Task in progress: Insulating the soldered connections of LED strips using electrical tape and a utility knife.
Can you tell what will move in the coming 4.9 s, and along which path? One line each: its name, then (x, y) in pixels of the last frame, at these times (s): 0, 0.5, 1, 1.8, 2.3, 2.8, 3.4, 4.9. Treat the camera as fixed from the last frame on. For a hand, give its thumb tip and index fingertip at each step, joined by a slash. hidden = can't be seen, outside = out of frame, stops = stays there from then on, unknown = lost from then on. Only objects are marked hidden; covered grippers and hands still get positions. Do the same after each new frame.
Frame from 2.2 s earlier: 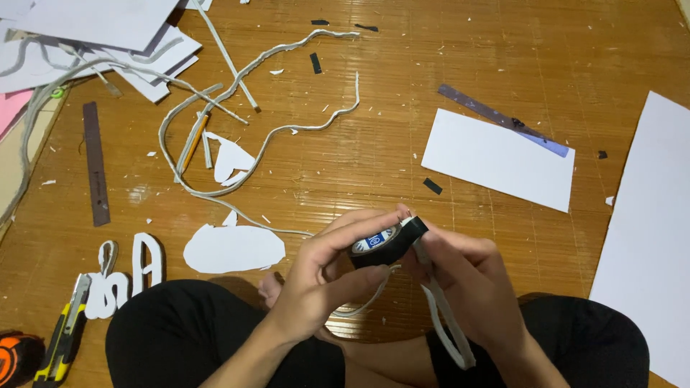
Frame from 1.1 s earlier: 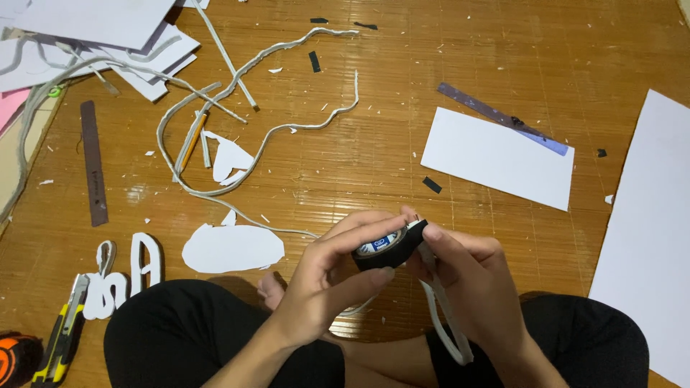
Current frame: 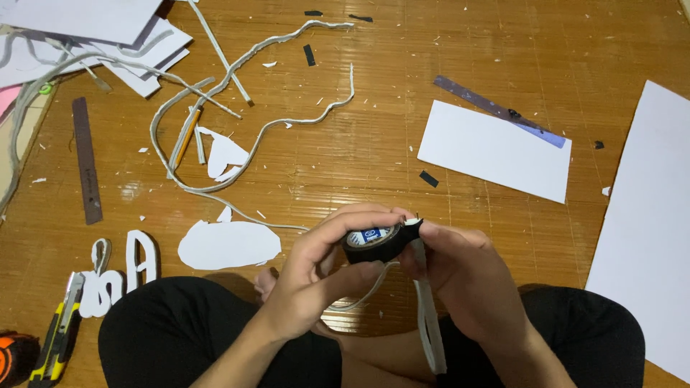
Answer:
white LED strip with soldered end: (427, 302) (430, 305) (425, 306) (421, 310) (419, 313) (415, 317) (421, 316) (406, 297)
left hand: (380, 275)/(397, 224) (379, 269)/(392, 220) (376, 263)/(389, 221) (375, 259)/(390, 222) (379, 280)/(393, 228) (373, 279)/(381, 203) (375, 266)/(389, 222) (395, 268)/(384, 235)
right hand: (432, 229)/(412, 247) (425, 223)/(393, 221) (425, 223)/(400, 229) (428, 221)/(391, 218) (431, 221)/(396, 221) (429, 227)/(408, 229) (415, 219)/(405, 211) (407, 242)/(401, 212)

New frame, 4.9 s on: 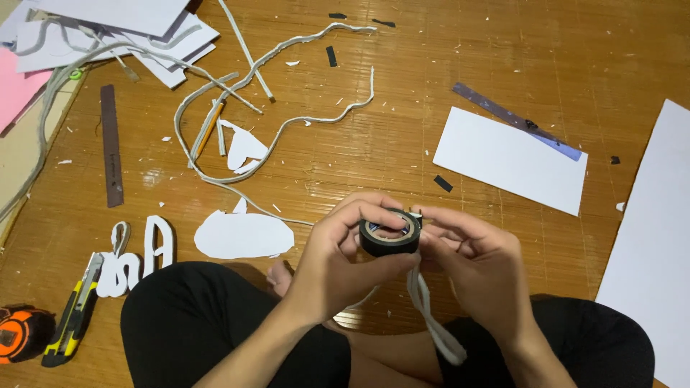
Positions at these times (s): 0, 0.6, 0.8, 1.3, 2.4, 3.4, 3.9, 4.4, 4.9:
white LED strip with soldered end: (419, 296) (421, 298) (432, 300) (433, 297) (450, 296) (472, 265) (429, 288) (428, 286) (429, 292)
left hand: (412, 266)/(403, 233) (406, 271)/(389, 243) (399, 263)/(373, 243) (404, 259)/(361, 253) (394, 258)/(358, 252) (414, 244)/(412, 210) (409, 249)/(401, 199) (406, 253)/(408, 210) (404, 259)/(401, 203)
right hand: (423, 242)/(418, 213) (427, 242)/(415, 215) (425, 242)/(408, 217) (425, 238)/(414, 213) (428, 241)/(410, 224) (403, 235)/(429, 187) (412, 227)/(422, 191) (412, 232)/(424, 203) (419, 242)/(411, 219)

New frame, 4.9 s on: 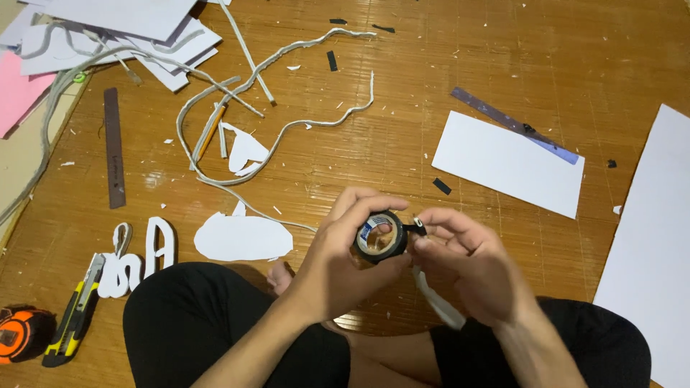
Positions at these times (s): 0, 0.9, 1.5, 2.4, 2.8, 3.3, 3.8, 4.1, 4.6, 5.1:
black electrical tape roll: (379, 236) (379, 231) (377, 226) (375, 245) (371, 243) (360, 228) (380, 226) (377, 228) (377, 224) (373, 221)
white LED strip with soldered end: (431, 295) (428, 293) (443, 293) (448, 281) (442, 294) (372, 261) (405, 271) (410, 281) (429, 268) (427, 263)
left hand: (407, 261)/(404, 206) (410, 248)/(412, 214) (404, 244)/(413, 219) (413, 258)/(412, 233) (412, 252)/(407, 241) (391, 219)/(383, 224) (407, 248)/(407, 200) (409, 247)/(407, 210) (411, 243)/(413, 204) (409, 240)/(409, 215)
right hand: (422, 246)/(414, 223) (423, 237)/(404, 222) (425, 236)/(408, 223) (419, 246)/(412, 249) (410, 253)/(406, 248) (392, 238)/(393, 223) (395, 239)/(400, 208) (408, 241)/(405, 216) (426, 234)/(408, 215) (428, 233)/(402, 212)

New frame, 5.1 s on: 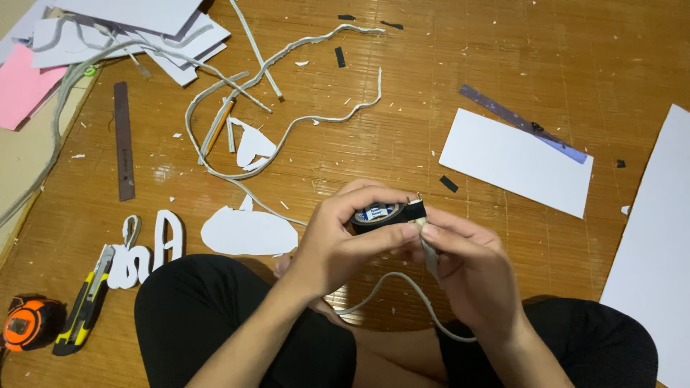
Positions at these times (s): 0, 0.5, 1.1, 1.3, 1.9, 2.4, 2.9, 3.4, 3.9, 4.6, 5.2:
black electrical tape roll: (378, 216) (380, 218) (369, 224) (371, 225) (391, 224) (384, 222) (448, 223) (470, 244) (459, 232) (437, 221) (417, 206)
white LED strip with soldered end: (431, 259) (421, 288) (401, 240) (444, 226) (422, 221) (412, 246) (486, 287) (513, 300) (502, 297) (499, 288) (463, 224)
left hand: (414, 234)/(414, 211) (407, 224)/(410, 208) (400, 215)/(395, 225) (403, 215)/(399, 219) (427, 237)/(408, 213) (422, 233)/(401, 213) (506, 246)/(474, 207) (532, 264)/(508, 208) (518, 249)/(483, 213) (488, 229)/(481, 214) (461, 199)/(447, 220)
right hand: (433, 230)/(407, 208) (428, 229)/(411, 217) (399, 235)/(406, 210) (405, 230)/(409, 208) (425, 226)/(418, 201) (425, 221)/(416, 203) (495, 226)/(482, 206) (511, 236)/(492, 205) (514, 238)/(493, 201) (494, 233)/(489, 199) (454, 222)/(467, 197)

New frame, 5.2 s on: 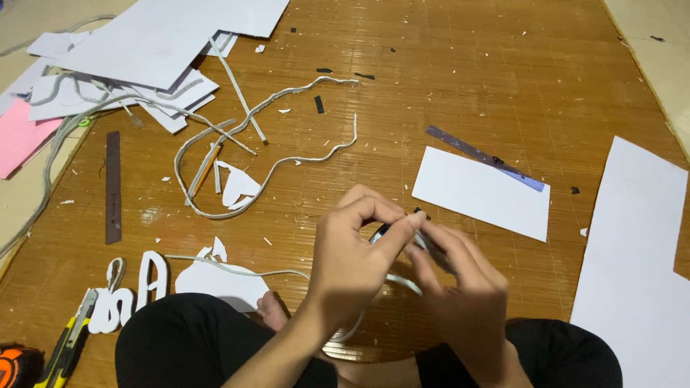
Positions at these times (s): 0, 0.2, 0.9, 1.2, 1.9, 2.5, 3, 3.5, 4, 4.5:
black electrical tape roll: (381, 233) (392, 234) (416, 251) (412, 248) (415, 246) (414, 240) (404, 237) (398, 235) (395, 233) (389, 240)
white LED strip with soldered end: (425, 248) (409, 287) (425, 309) (419, 320) (414, 329) (410, 335) (405, 334) (403, 328) (406, 326) (423, 320)
left hand: (418, 225)/(407, 244) (432, 238)/(426, 234) (461, 277)/(432, 244) (456, 268)/(433, 245) (460, 273)/(438, 237) (460, 264)/(436, 230) (454, 260)/(427, 229) (441, 256)/(420, 230) (429, 243)/(428, 230) (427, 249)/(428, 244)
right hand: (417, 247)/(426, 224) (428, 244)/(432, 227) (412, 261)/(430, 226) (440, 259)/(430, 230) (455, 253)/(435, 243) (470, 253)/(446, 232) (464, 249)/(440, 225) (465, 250)/(436, 227) (452, 251)/(441, 233) (440, 258)/(427, 251)

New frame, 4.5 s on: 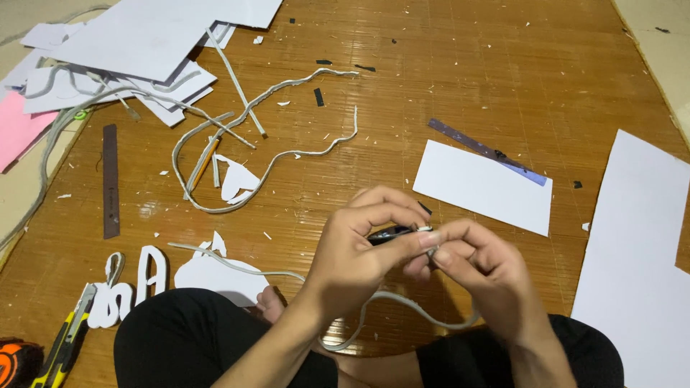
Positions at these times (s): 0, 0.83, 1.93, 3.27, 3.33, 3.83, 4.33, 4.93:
black electrical tape roll: (388, 234) (429, 208) (459, 239) (457, 252) (457, 252) (460, 258) (464, 267) (465, 265)
white LED strip with soldered end: (423, 315) (423, 315) (408, 297) (390, 331) (391, 333) (406, 322) (330, 262) (391, 259)
left hand: (427, 243)/(428, 238) (436, 237)/(421, 217) (420, 240)/(428, 231) (412, 234)/(417, 238) (413, 233)/(417, 239) (414, 241)/(417, 245) (431, 254)/(440, 247) (436, 261)/(446, 222)
right hand: (440, 253)/(426, 246) (437, 252)/(441, 239) (431, 262)/(451, 271) (428, 263)/(420, 233) (429, 263)/(420, 233) (429, 277)/(430, 234) (443, 259)/(438, 244) (446, 270)/(438, 249)

